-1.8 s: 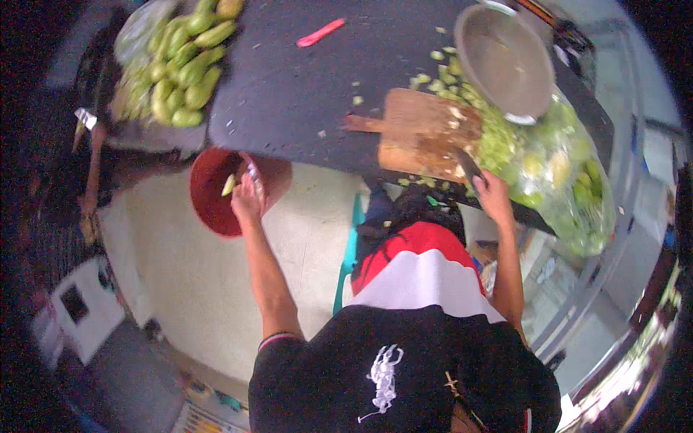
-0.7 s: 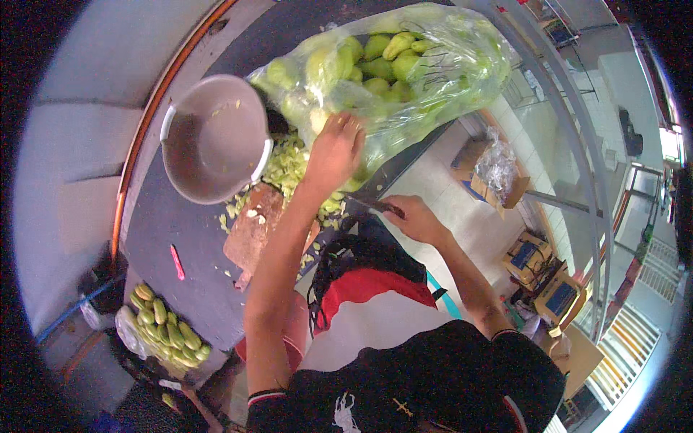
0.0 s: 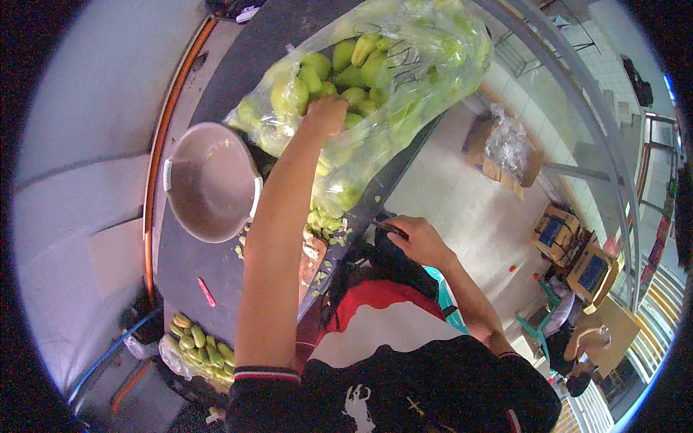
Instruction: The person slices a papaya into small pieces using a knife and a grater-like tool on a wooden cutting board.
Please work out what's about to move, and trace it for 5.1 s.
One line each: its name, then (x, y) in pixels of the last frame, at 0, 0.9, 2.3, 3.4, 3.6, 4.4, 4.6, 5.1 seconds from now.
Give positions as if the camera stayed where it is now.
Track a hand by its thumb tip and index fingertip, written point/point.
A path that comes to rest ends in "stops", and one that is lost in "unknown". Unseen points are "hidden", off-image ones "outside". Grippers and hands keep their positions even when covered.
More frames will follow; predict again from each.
green papaya: (315, 66) (315, 66) (314, 66) (281, 273) (292, 301) (293, 285) (297, 284) (297, 281)
cleaver knife with patterned blade: (370, 221) (369, 224) (376, 216) (337, 236) (305, 259) (291, 232) (303, 242) (296, 260)
left hand: (340, 125)/(346, 106) (376, 131)/(376, 115) (309, 92)/(299, 74) (288, 268)/(279, 261) (289, 294)/(288, 289) (277, 282)/(291, 270) (280, 280)/(299, 268) (283, 278)/(297, 267)
right hand: (391, 235)/(388, 223) (389, 240)/(388, 228) (395, 234)/(392, 221) (353, 245)/(353, 236) (322, 264)/(320, 255) (298, 243)/(296, 230) (312, 251)/(310, 235) (304, 269)/(298, 251)

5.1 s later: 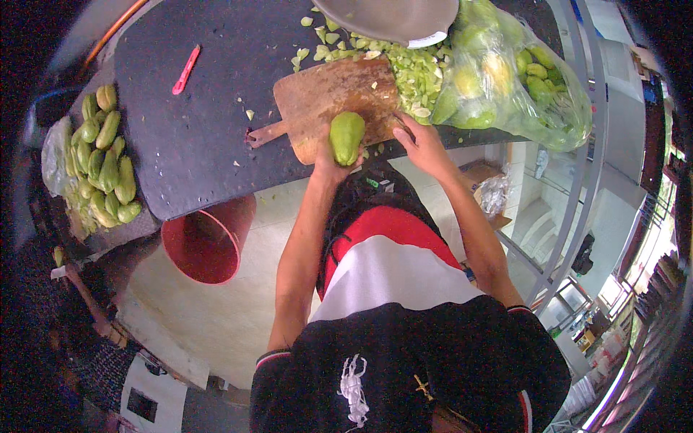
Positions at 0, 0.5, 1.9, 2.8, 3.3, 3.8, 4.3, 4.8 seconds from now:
green papaya: (346, 137) (345, 125) (388, 108) (389, 125) (392, 131) (395, 129) (397, 126) (401, 132)
cleaver knife with patterned blade: (390, 116) (381, 115) (420, 168) (405, 197) (405, 200) (410, 197) (415, 189) (414, 207)
left hand: (325, 123)/(352, 125) (322, 112)/(354, 107) (347, 90)/(389, 78) (353, 105)/(396, 102) (354, 108)/(398, 106) (357, 107)/(399, 102) (361, 102)/(403, 98) (366, 109)/(407, 106)
right hand: (396, 131)/(398, 112) (405, 142)/(402, 118) (436, 205)/(453, 174) (420, 237)/(435, 206) (425, 243)/(439, 208) (431, 240)/(444, 206) (437, 225)/(452, 194) (435, 249)/(451, 219)

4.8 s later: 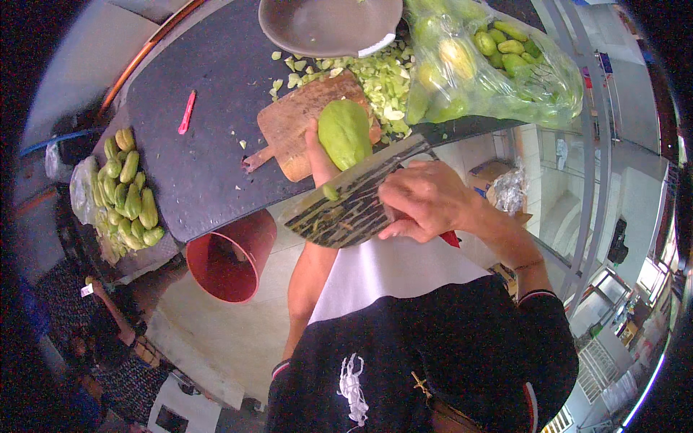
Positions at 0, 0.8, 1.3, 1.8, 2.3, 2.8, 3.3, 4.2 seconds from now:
cleaver knife with patterned blade: (355, 199) (353, 186) (364, 179) (353, 184) (364, 153) (354, 174) (362, 157) (368, 145)
left hand: (305, 121)/(349, 110) (303, 120)/(337, 109) (306, 126)/(338, 110) (301, 121)/(334, 110) (305, 127)/(335, 111) (307, 117)/(339, 103) (307, 128)/(342, 112) (304, 126)/(338, 111)
right hand: (385, 238)/(398, 206) (381, 222)/(391, 191) (391, 192)/(401, 174) (390, 185)/(390, 177) (394, 158)/(397, 148) (393, 178)/(394, 170) (397, 165)/(398, 154) (398, 155)/(400, 146)

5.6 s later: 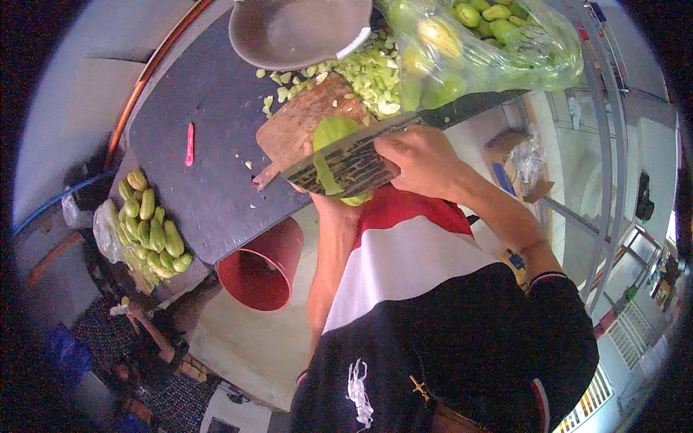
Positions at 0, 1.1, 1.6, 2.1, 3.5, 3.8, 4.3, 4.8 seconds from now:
green papaya: (337, 136) (335, 145) (342, 170) (329, 147) (325, 172) (318, 154) (310, 151) (307, 153)
cleaver knife with patterned blade: (351, 161) (348, 182) (369, 111) (351, 171) (373, 114) (348, 191) (343, 181) (339, 185)
left hand: (301, 151)/(336, 133) (299, 154)/(334, 132) (301, 156)/(330, 139) (298, 160)/(330, 138) (291, 164)/(320, 142) (281, 158)/(313, 135) (278, 162)/(308, 139) (274, 162)/(303, 135)
right hand: (393, 166)/(390, 156) (391, 176)/(389, 169) (390, 125)/(394, 121) (393, 171)/(390, 160) (403, 140)/(408, 132) (386, 190)/(383, 181) (378, 176)/(377, 170) (381, 177)/(380, 167)

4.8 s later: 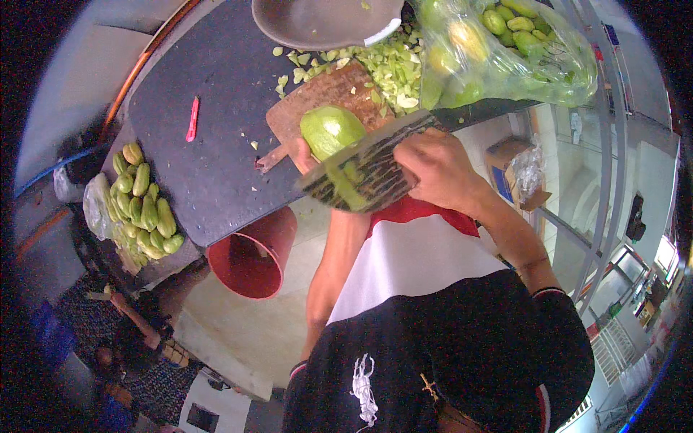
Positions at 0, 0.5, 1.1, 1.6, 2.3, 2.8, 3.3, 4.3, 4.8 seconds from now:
green papaya: (334, 133) (332, 131) (349, 155) (337, 133) (335, 139) (354, 159) (349, 156) (356, 167) (350, 145)
cleaver knife with patterned blade: (364, 170) (364, 169) (409, 89) (373, 162) (373, 166) (402, 131) (375, 152) (405, 104) (381, 188)
left hand: (299, 138)/(330, 114) (291, 140)/(324, 112) (296, 146)/(333, 121) (305, 148)/(337, 123) (306, 151)/(335, 129) (308, 148)/(345, 126) (311, 157)/(349, 134) (313, 154)/(351, 131) (311, 144)/(352, 123)
right hand: (407, 167)/(410, 157) (398, 166)/(404, 159) (424, 120)/(428, 109) (410, 169)/(414, 157) (406, 166)/(409, 155) (424, 146)/(426, 132) (416, 152)/(418, 139) (428, 128)/(432, 119) (414, 192)/(418, 180)

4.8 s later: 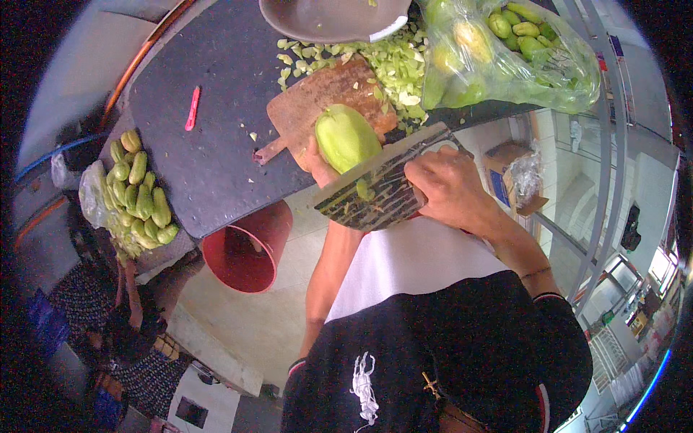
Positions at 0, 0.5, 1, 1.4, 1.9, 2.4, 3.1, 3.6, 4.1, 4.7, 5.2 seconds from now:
green papaya: (348, 141) (340, 139) (346, 154) (337, 133) (347, 151) (357, 169) (342, 133) (341, 133) (349, 150) (336, 137) (334, 138)
cleaver knife with patterned blade: (379, 185) (375, 172) (393, 149) (369, 164) (380, 149) (401, 99) (364, 162) (362, 162) (395, 122) (370, 177) (372, 164)
left hand: (308, 139)/(350, 119) (300, 145)/(339, 123) (301, 145)/(338, 123) (304, 148)/(340, 131) (302, 145)/(345, 124) (307, 149)/(349, 130) (300, 161)/(344, 135) (304, 160)/(343, 134) (296, 144)/(342, 116) (292, 143)/(329, 116) (294, 146)/(330, 122)
right hand: (412, 190)/(416, 178) (407, 175)/(411, 165) (424, 160)/(426, 145) (408, 171)/(411, 159) (418, 161)/(420, 145) (426, 124)/(430, 119) (408, 170)/(410, 153) (413, 163)/(415, 151) (426, 145)/(430, 129) (406, 181)/(409, 169) (405, 166)/(406, 156)

